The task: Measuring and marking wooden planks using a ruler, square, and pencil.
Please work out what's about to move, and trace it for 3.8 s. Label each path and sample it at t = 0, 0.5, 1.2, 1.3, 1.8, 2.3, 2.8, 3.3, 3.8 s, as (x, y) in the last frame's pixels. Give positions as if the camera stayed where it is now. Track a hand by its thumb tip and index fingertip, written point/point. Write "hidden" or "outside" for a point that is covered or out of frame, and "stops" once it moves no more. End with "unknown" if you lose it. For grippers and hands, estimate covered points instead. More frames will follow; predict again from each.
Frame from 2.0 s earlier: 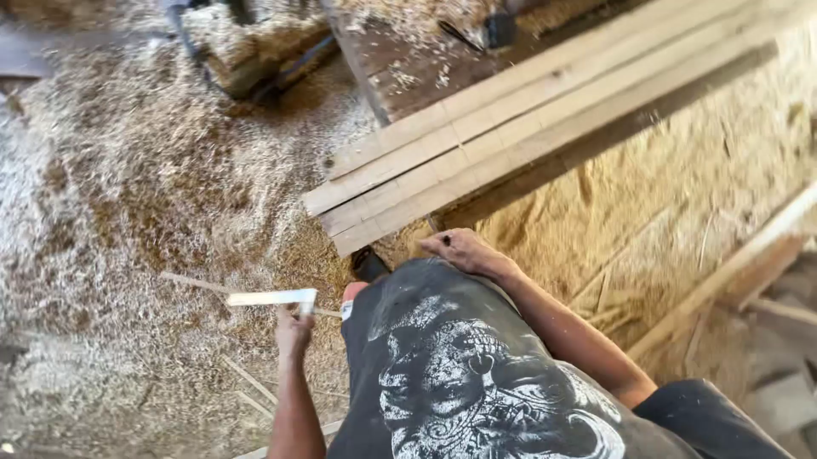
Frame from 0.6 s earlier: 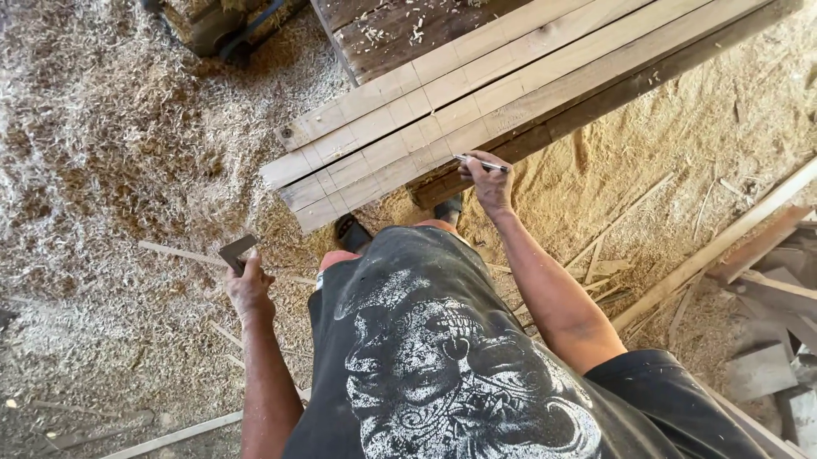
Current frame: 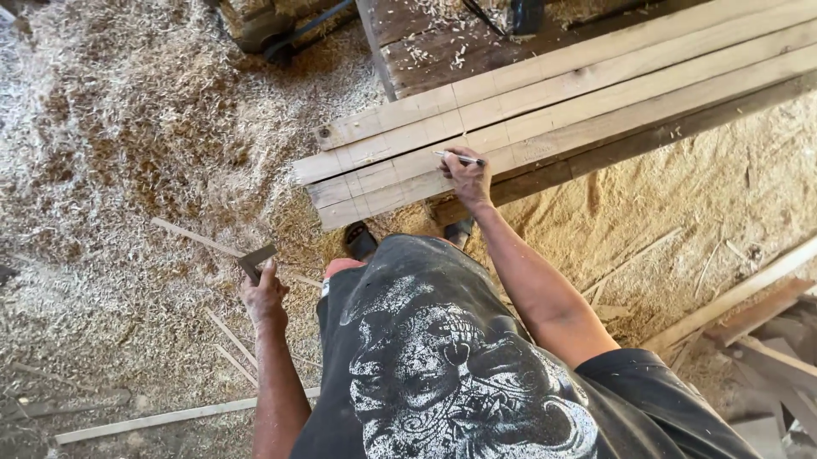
metal try square: (257, 260) (252, 269) (252, 281) (255, 278) (247, 292) (251, 288) (261, 229) (495, 183) (691, 251)
silver and black pen: (461, 157) (480, 145) (483, 130) (467, 126) (441, 109) (472, 102) (442, 221) (532, 249) hidden
left hand: (271, 263)/(269, 271) (266, 274)/(266, 276) (267, 282)/(268, 285) (269, 280)/(269, 287) (262, 290)/(266, 296) (264, 286)/(266, 289) (246, 219)/(266, 229) (495, 241)/(495, 229) (664, 285)/(668, 256)
right hand: (449, 153)/(444, 149) (468, 137)/(465, 133) (469, 120)/(464, 118) (453, 119)/(449, 116) (425, 104)/(421, 99) (458, 97)/(454, 90) (430, 221)/(431, 236) (520, 250)/(512, 249) (671, 283)/(658, 283)

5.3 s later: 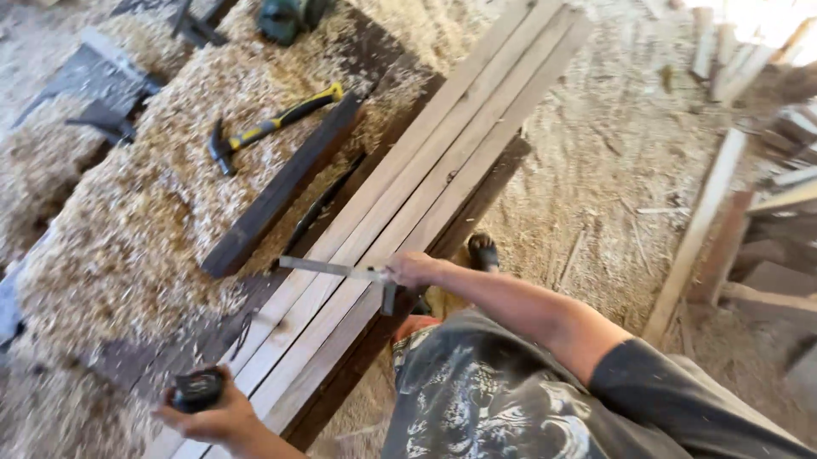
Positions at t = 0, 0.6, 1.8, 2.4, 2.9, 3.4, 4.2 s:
metal try square: (347, 272) (307, 285) stops
silver and black pen: (377, 269) (421, 229) hidden (495, 40) (451, 126) (432, 177) (431, 173)
black tape measure with green tape: (198, 389) (412, 267) (402, 172) (409, 168) (414, 169) (419, 164) (421, 158)
left hand: (161, 406)/(167, 385) (442, 248)/(409, 236) (349, 237)/(337, 241) (356, 235)/(332, 249) (363, 234)/(331, 248) stops
right hand: (383, 275)/(384, 278) (429, 237)/(425, 238) (502, 61)/(506, 59) (495, 60)/(500, 58) (437, 111)/(437, 138) (421, 184)/(417, 178) (421, 181)/(416, 176)

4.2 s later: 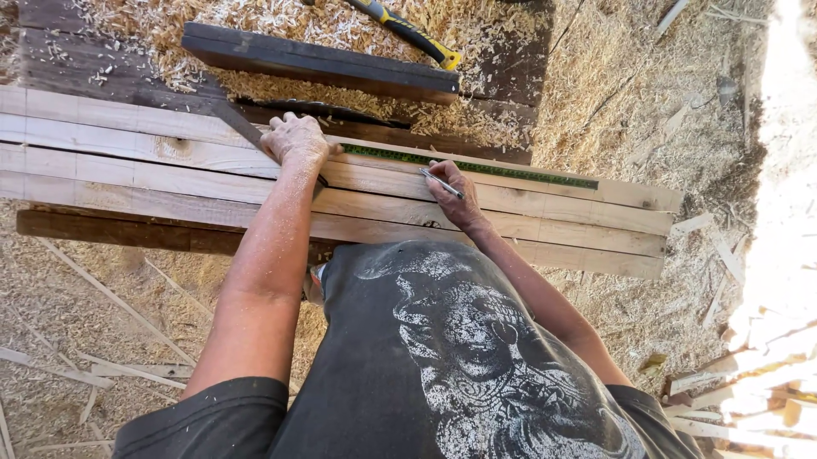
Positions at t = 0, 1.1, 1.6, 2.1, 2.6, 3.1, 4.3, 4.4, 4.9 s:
silver and black pen: (443, 184) (461, 164) (463, 158) (466, 167) (453, 164) (446, 164) (415, 171) stops
black tape measure with green tape: (453, 164) (436, 155) (431, 145) (439, 150) (472, 152) (452, 149) stops
left hand: (344, 155)/(312, 136) (345, 152)/(317, 139) (344, 146)/(315, 134) (348, 146)/(322, 130) (354, 142)/(326, 126) (348, 142)/(319, 125) (354, 148)/(325, 136) stops
right hand: (429, 179)/(431, 172) (449, 156)/(445, 155) (451, 153)/(447, 150) (451, 157)/(450, 157) (446, 155)/(446, 152) (438, 156)/(439, 153) (401, 161)/(402, 159) stops

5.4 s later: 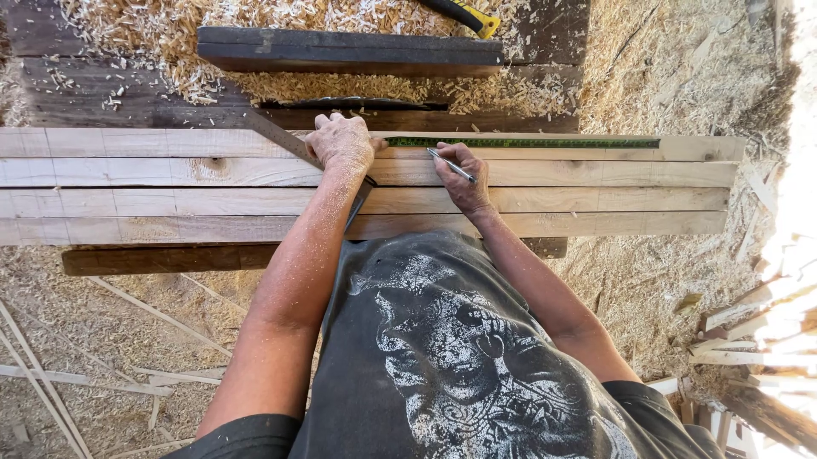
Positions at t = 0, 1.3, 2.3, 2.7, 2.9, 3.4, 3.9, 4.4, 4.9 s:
silver and black pen: (453, 166) (451, 166) (668, 149) (494, 124) (491, 125) (489, 124) (501, 122) (501, 162) (496, 163)
black tape measure with green tape: (498, 143) (499, 144) (452, 158) (400, 147) (403, 145) (402, 141) (409, 146) stops
left hand: (388, 148)/(355, 138) (389, 149)/(355, 138) (312, 162)/(284, 151) (352, 149)/(324, 134) stops
right hand: (437, 157)/(438, 154) (436, 156)/(438, 154) (625, 133)/(623, 132) (472, 138)/(473, 139) (469, 137)/(473, 136) (469, 136)/(474, 134) (485, 118)/(478, 135) (489, 149)/(488, 145) (485, 149)/(484, 146)

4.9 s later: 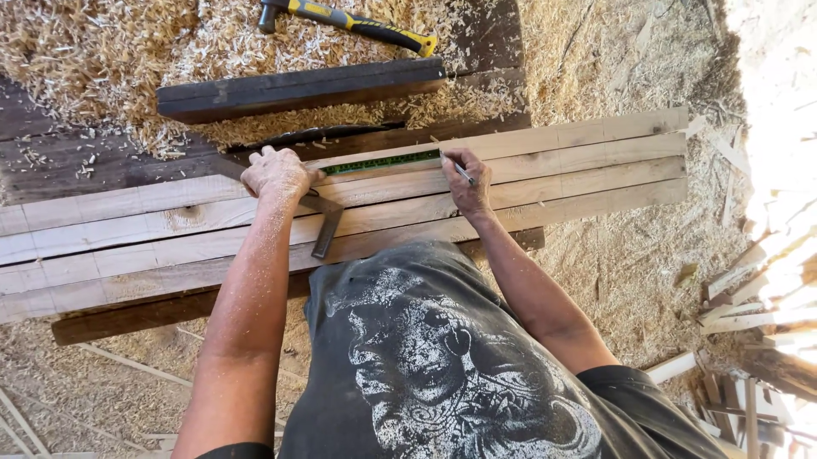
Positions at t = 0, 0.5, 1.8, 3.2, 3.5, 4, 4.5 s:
metal try square: (319, 204) (319, 204) (301, 168) (397, 175) stops
silver and black pen: (460, 170) (511, 165) (486, 240) (409, 223) stops
black tape measure with green tape: (370, 163) (282, 137) (155, 108) stops
left hand: (326, 177)/(289, 165) (260, 179)/(255, 178) (346, 224)/(316, 195) (363, 114)/(374, 99) (363, 126)/(373, 100) (366, 125)/(373, 97) (366, 114)/(373, 100)
right hand: (446, 159)/(445, 156) (515, 139)/(493, 150) (490, 217)/(472, 224) (385, 225)/(385, 230) stops

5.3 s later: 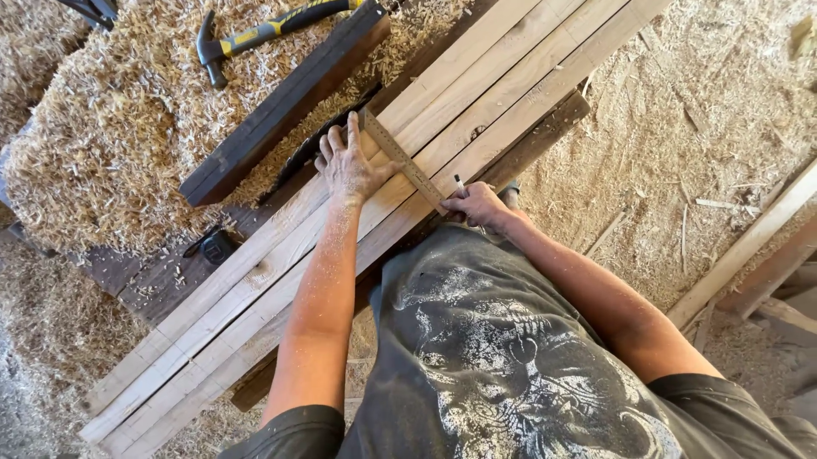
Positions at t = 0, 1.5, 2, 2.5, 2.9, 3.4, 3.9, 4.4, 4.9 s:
metal try square: (405, 162) (403, 163) (403, 164) (402, 171) (405, 167) (409, 161) (438, 143) (443, 144) (453, 151)
silver and black pen: (460, 186) (452, 185) (466, 185) (398, 133) (478, 211) (458, 193) (488, 175) (498, 166) (432, 97)
left hand: (402, 168)/(350, 113) (401, 166)/(346, 112) (399, 166)/(345, 109) (398, 168)/(346, 116) (402, 167)/(348, 112) (408, 161)/(357, 103) (434, 142)/(387, 82) stops
right hand: (443, 203)/(450, 212) (435, 183)/(431, 177) (451, 191)/(448, 191) (386, 134)/(383, 127) (461, 213)/(461, 212) (445, 203)/(444, 209) (472, 184)/(467, 190) (485, 161)/(491, 186) (421, 95)/(418, 87)

